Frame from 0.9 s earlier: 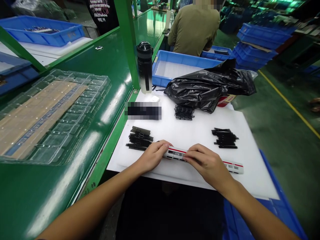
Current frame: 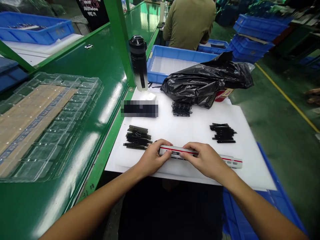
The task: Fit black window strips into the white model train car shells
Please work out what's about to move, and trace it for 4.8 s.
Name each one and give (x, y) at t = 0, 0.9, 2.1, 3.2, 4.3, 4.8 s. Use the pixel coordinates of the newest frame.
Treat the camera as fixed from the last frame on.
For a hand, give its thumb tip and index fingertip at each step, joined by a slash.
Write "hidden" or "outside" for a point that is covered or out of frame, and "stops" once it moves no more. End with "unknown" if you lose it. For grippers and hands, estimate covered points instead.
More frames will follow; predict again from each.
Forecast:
white model train car shell with red stripe: (201, 157) (200, 156) (191, 155) (201, 151) (200, 154) (202, 157)
left hand: (171, 151)/(172, 148) (172, 147)/(172, 147) (177, 157)/(176, 146) (173, 150)/(175, 145) (173, 155)/(175, 146) (175, 161)/(177, 151)
right hand: (181, 153)/(182, 154) (184, 159)/(177, 151) (144, 127)/(144, 128) (182, 150)/(188, 148) (191, 156)/(188, 148) (184, 159)/(181, 151)

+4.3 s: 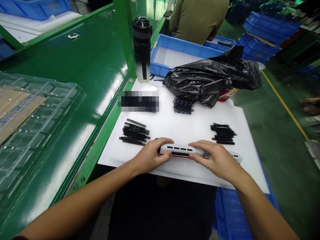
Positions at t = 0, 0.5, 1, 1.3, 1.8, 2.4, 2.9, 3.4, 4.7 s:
white model train car shell with red stripe: (200, 153) (201, 157) (201, 157) (202, 155) (201, 157) (202, 158) (200, 157) (199, 158) (205, 159)
black window strip: hidden hidden hidden hidden (218, 125) (177, 151) (176, 155) (182, 157) hidden
left hand: (171, 152)/(174, 143) (173, 159)/(175, 148) (174, 159)/(175, 149) (173, 150)/(172, 141) (170, 148)/(172, 143) (168, 142)/(174, 144) (169, 149)/(172, 145) (173, 153)/(172, 152) (173, 142)/(173, 141)
right hand: (190, 154)/(187, 146) (182, 157)/(180, 149) (190, 159)/(185, 149) (191, 159)/(190, 151) (227, 123)/(224, 125) (187, 152)/(189, 155) (184, 153)/(186, 149) (190, 159)/(193, 162) (190, 160)/(188, 151)

